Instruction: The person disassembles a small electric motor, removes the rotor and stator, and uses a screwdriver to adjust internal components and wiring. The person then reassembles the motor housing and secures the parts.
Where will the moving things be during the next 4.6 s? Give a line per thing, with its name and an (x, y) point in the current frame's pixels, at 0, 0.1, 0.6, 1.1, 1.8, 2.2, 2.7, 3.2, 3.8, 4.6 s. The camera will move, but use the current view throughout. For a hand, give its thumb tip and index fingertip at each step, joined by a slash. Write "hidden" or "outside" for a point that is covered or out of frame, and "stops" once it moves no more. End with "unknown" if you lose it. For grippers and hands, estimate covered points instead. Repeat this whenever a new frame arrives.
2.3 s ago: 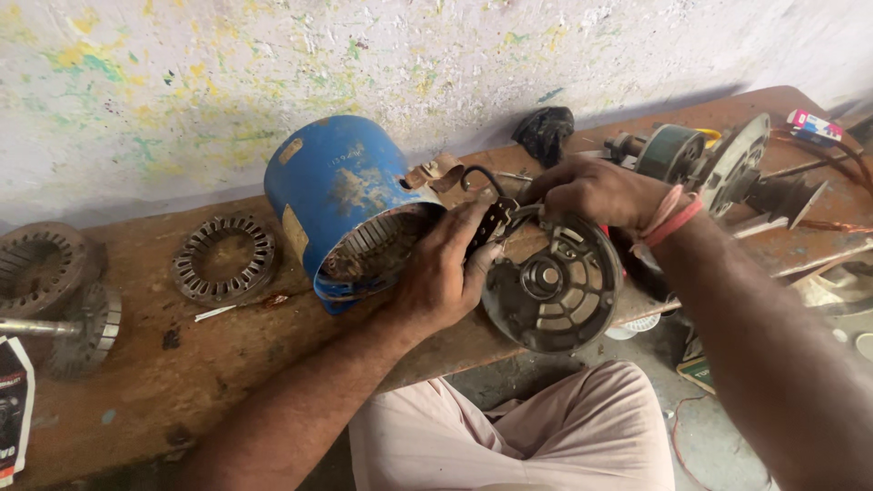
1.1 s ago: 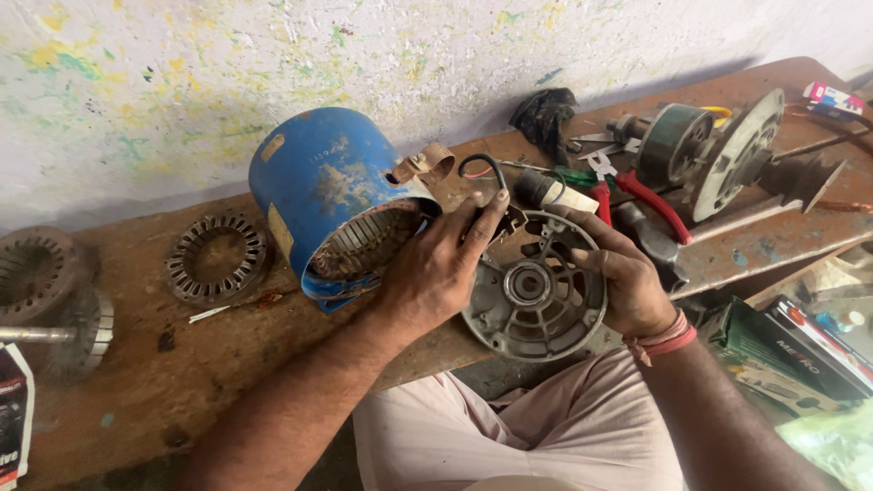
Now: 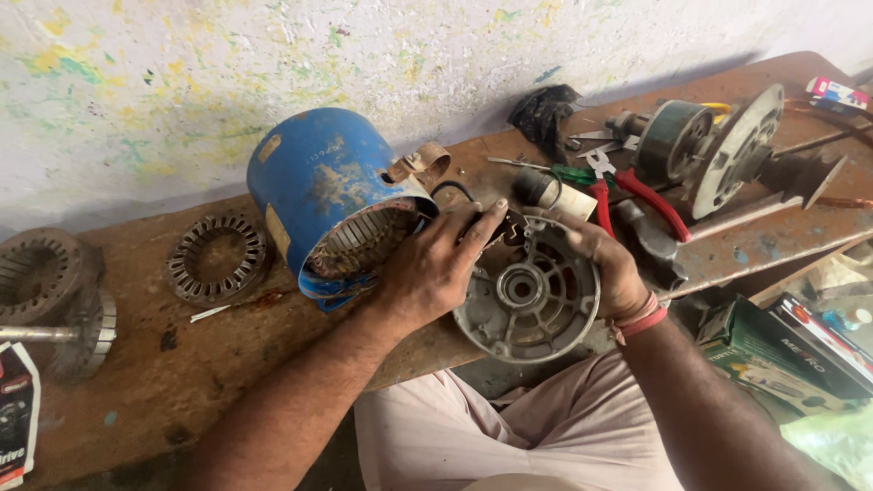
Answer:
round grey metal motor end cover: (525, 288) (526, 283) (515, 280) (509, 286) (500, 299) stops
dark brown terminal plate with rivets: (505, 228) (504, 226) (493, 239) (480, 239) (463, 245) (471, 248) (477, 249) (482, 237) (488, 229) (490, 243)
black cable: (457, 187) (460, 183) (460, 186) (486, 160) (465, 183) (465, 183) (468, 176) (468, 157) (485, 139) (515, 132)
left hand: (469, 244)/(499, 201) (472, 248)/(497, 199) (485, 264)/(492, 201) (491, 274)/(467, 206) (453, 266)/(459, 272) (460, 274)/(463, 255) (477, 297)/(458, 247) (478, 292)/(459, 252) (474, 287)/(455, 251) (463, 287)/(451, 250)
right hand: (579, 230)/(526, 212) (598, 213)/(527, 206) (580, 212)/(519, 204) (581, 264)/(536, 211) (543, 245)/(504, 221) (484, 203)/(488, 206) (473, 213)/(486, 212) (476, 196)/(484, 200) (484, 182)/(490, 196) (503, 177)/(503, 185)

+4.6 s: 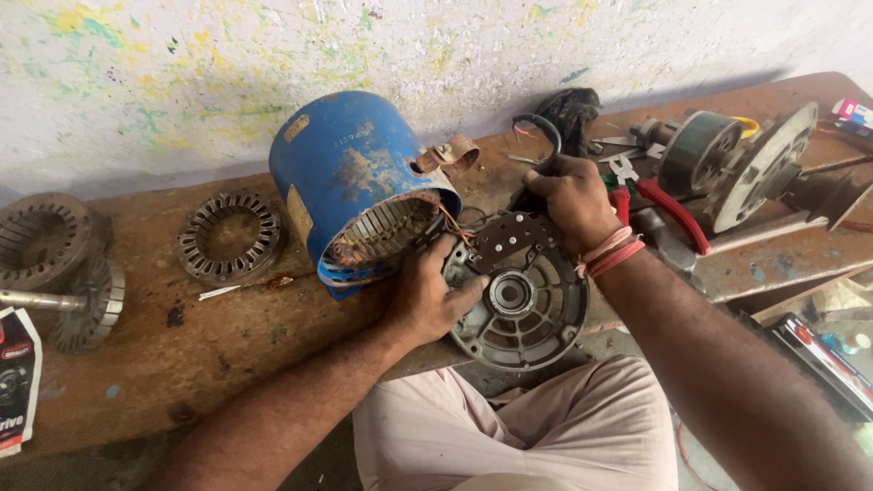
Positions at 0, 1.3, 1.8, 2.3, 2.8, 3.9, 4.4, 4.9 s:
black cable: (548, 128) (548, 194) (548, 194) (548, 194) (548, 194) (548, 194) (517, 219) (503, 220)
left hand: (484, 282)/(473, 244) (487, 286)/(473, 241) (487, 275)/(476, 239) (495, 280)/(474, 243) (484, 262)/(473, 239) (490, 244)/(478, 243) (483, 247)/(473, 241) (483, 247)/(472, 238)
right hand: (528, 173)/(527, 181) (518, 268)/(521, 214) (513, 272)/(525, 224) (518, 267)/(527, 219) (520, 270)/(532, 223) (547, 269)/(552, 233) (519, 227)/(510, 195) (498, 232)/(482, 214)

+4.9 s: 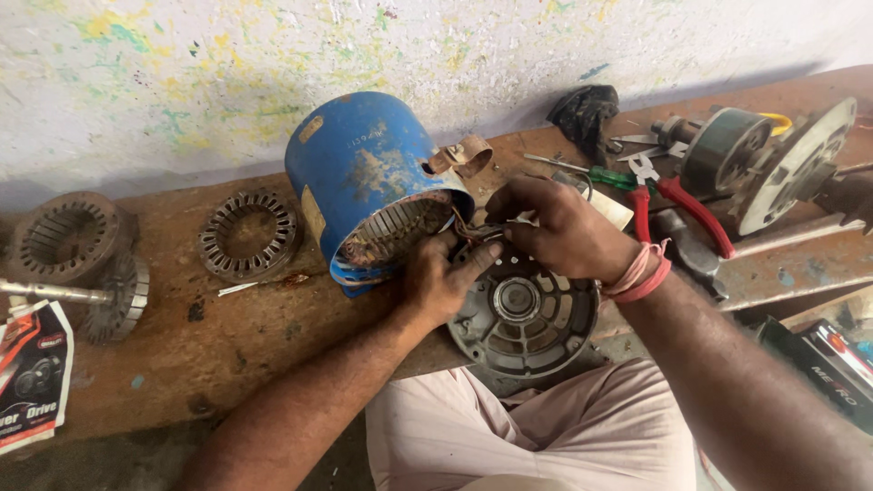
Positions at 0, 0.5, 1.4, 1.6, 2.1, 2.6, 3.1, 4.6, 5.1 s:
black cable: (516, 222) (519, 207) (548, 203) stops
left hand: (496, 249)/(485, 239) (496, 250)/(480, 251) (492, 250)/(483, 246) (498, 245)/(480, 250) (502, 243)/(488, 243) (504, 243)/(486, 245) (500, 239)/(490, 243) (498, 235)/(481, 254) (492, 233)/(479, 258)
right hand: (511, 234)/(495, 215) (517, 226)/(498, 209) (500, 250)/(489, 235) (592, 191)/(598, 167) (559, 278)/(570, 254) (572, 274)/(576, 254) (623, 256)/(629, 241) (595, 244)/(592, 231) (562, 248)/(554, 235)

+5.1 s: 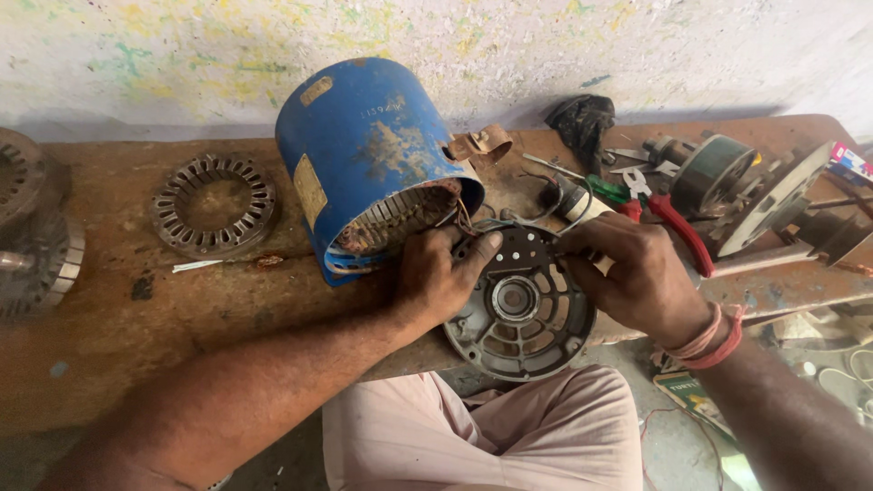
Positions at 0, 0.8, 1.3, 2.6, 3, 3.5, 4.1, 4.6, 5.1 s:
right hand: (569, 261)/(563, 247) (552, 263)/(551, 253) (543, 257)/(551, 243) (544, 262)/(554, 247) (544, 251)/(563, 247) (546, 274)/(568, 256) (545, 253)/(566, 250) (544, 262)/(566, 247) (540, 253)/(559, 251)

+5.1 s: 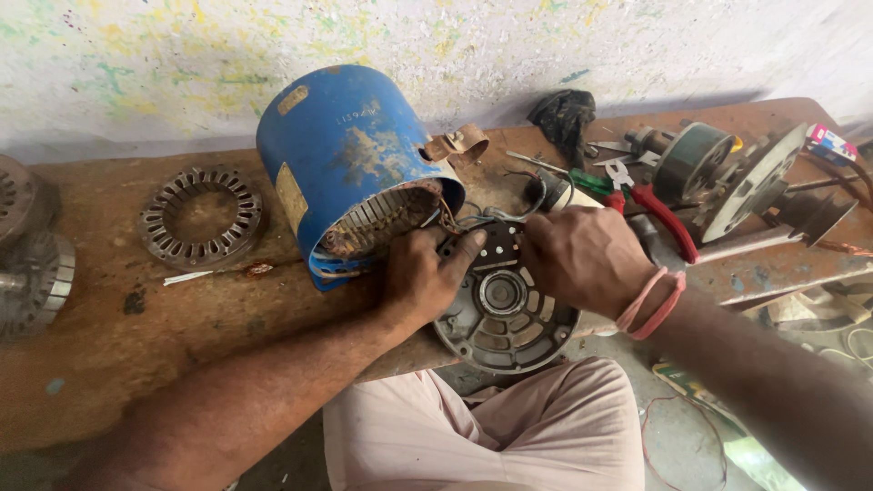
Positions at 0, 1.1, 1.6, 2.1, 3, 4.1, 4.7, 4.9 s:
dark brown terminal plate with rivets: (499, 245) (489, 244) (488, 243) (493, 244) (511, 242) (474, 251) (474, 253) hidden
left hand: (483, 236)/(461, 256) (465, 266)/(472, 245) (478, 275)/(480, 240) stops
right hand: (522, 245)/(541, 242) (502, 258)/(508, 215) (498, 262)/(507, 217) (506, 260)/(510, 218) (616, 258)/(602, 248) (490, 257)/(483, 243) (487, 266)/(481, 250) (487, 278)/(472, 252)

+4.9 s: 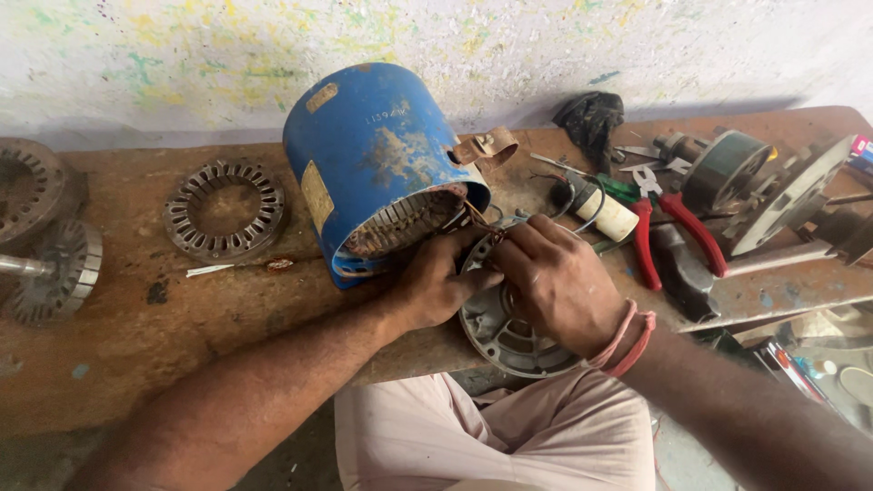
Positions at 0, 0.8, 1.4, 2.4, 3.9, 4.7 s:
black cable: hidden hidden hidden hidden (540, 229) (580, 216)
left hand: (498, 278)/(505, 243) (487, 291)/(499, 239) (486, 285)/(498, 240) (489, 281)/(495, 248) (505, 253)/(494, 258) (511, 252)/(487, 260)
right hand: (511, 289)/(497, 261) (502, 269)/(516, 246) (494, 279)/(505, 250) (498, 276)/(505, 246) (530, 246)/(545, 242) (534, 285)/(550, 236)

